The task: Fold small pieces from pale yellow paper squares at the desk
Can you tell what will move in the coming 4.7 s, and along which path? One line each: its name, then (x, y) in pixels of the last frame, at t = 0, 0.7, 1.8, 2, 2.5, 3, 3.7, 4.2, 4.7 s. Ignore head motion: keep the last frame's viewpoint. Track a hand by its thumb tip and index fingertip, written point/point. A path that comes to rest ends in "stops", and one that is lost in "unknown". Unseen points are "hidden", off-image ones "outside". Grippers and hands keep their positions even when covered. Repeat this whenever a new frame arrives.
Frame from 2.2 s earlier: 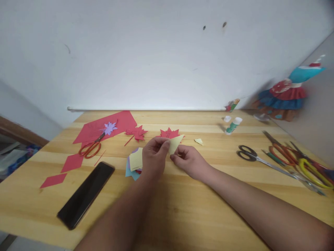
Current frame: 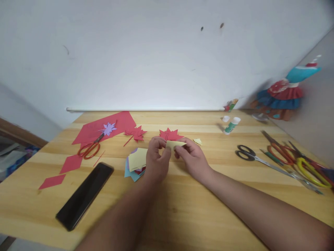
pale yellow folded paper square: (174, 144) (174, 147) (173, 144) (172, 144) (173, 141) (167, 139) (176, 143) (175, 141) (174, 141)
left hand: (166, 147)/(165, 151) (172, 145)/(169, 147) (167, 140)/(166, 146) (166, 140)/(165, 146) (177, 146)/(174, 147) (174, 143)/(172, 143) (175, 149)/(174, 152) (173, 146)/(172, 152) (176, 147)/(175, 151)
right hand: (175, 146)/(174, 146) (177, 144)/(181, 152) (168, 154)/(177, 159) (167, 156)/(175, 161) (169, 155)/(178, 160) (169, 155)/(177, 160) (177, 141)/(179, 149) (177, 142)/(177, 141) (174, 142)/(173, 142)

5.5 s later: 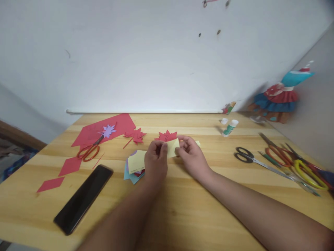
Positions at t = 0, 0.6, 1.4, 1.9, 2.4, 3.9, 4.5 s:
pale yellow folded paper square: (173, 147) (174, 151) (176, 154) (177, 155) (176, 156) (174, 155) (170, 156)
left hand: (165, 143)/(165, 146) (171, 149)/(168, 145) (172, 149)/(167, 146) (173, 149)/(169, 146) (174, 148)/(170, 150) (173, 148)/(174, 149) (170, 145)/(170, 150)
right hand: (175, 148)/(176, 139) (174, 148)/(175, 143) (174, 147)/(175, 148) (178, 147)/(177, 147) (176, 148)/(175, 148) (177, 150)/(172, 149) (175, 155)/(170, 149)

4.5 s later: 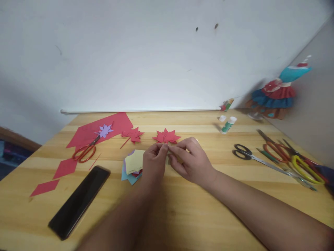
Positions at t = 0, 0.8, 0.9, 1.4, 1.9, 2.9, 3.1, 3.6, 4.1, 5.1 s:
left hand: (167, 144)/(168, 149) (166, 144)/(166, 148) (165, 144)/(166, 148) (165, 143)/(165, 148) (164, 143)/(164, 148) (162, 140)/(163, 141) (166, 141)/(166, 144) (168, 142)/(168, 147) (169, 144)/(168, 151) (172, 146)/(172, 152)
right hand: (173, 155)/(167, 149) (171, 149)/(173, 151) (171, 148)/(172, 150) (172, 148)/(170, 149) (169, 149)/(170, 154) (176, 147)/(177, 154) (175, 150)/(178, 156) (176, 147)/(178, 155) (175, 149)/(172, 147) (176, 149)/(174, 149)

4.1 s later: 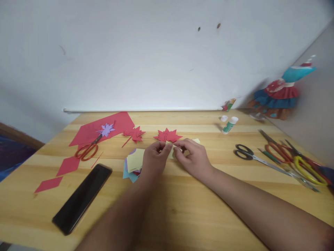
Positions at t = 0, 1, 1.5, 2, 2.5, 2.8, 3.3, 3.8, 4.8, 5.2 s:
pale yellow folded paper square: (172, 152) (174, 153) (176, 156) (174, 157) (176, 157) (175, 157) (172, 156) (169, 154) (170, 156) (166, 154)
left hand: (170, 143)/(169, 150) (173, 146)/(173, 151) (171, 146)/(172, 151) (170, 146)/(170, 146) (174, 148)/(173, 148) (174, 147)/(171, 150) (172, 145)/(171, 148) (170, 143)/(168, 146) (168, 144)/(168, 147) (163, 141)/(163, 144)
right hand: (176, 148)/(173, 146) (177, 148)/(175, 148) (177, 146)/(176, 149) (175, 146)/(175, 149) (177, 146)/(178, 151) (176, 146)/(176, 149) (176, 147)/(172, 148) (175, 150)/(169, 145) (172, 150)/(172, 152) (170, 152)/(174, 159)

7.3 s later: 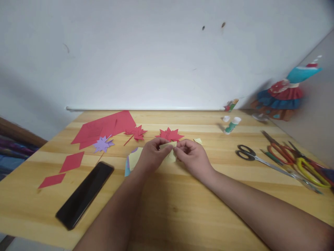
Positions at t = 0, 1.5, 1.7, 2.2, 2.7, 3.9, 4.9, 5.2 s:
left hand: (172, 146)/(169, 147) (170, 146)/(174, 142) (171, 146)/(174, 146) (171, 147)/(173, 146) (170, 146)/(173, 146) (181, 148)/(175, 150) (177, 146)/(171, 150) (176, 148)/(171, 150)
right hand: (172, 149)/(176, 150) (172, 148)/(176, 151) (174, 147)/(175, 152) (173, 149)/(173, 153) (173, 148)/(173, 152) (181, 143)/(182, 153) (174, 148)/(178, 154) (175, 150)/(178, 156)

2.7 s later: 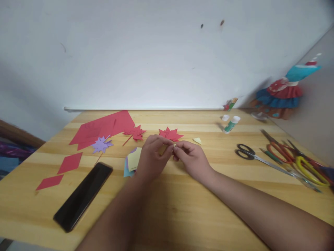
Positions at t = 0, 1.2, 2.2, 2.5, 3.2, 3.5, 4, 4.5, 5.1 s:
pale yellow folded paper square: (172, 150) (175, 154) (172, 156) (171, 157) (171, 157) (175, 153) stops
left hand: (169, 145)/(171, 146) (180, 148)/(173, 150) (176, 146)/(170, 150) (175, 148)/(170, 150) (175, 147)/(170, 150) (176, 146)/(172, 151) (177, 145)/(172, 152) (177, 147)/(171, 152) (175, 143)/(170, 151)
right hand: (172, 148)/(172, 152) (179, 142)/(181, 153) (173, 148)/(177, 154) (174, 150)/(177, 156) (174, 150)/(177, 155) (177, 145)/(179, 149) (178, 143)/(178, 147) (176, 145)/(177, 147) (175, 144)/(177, 146)

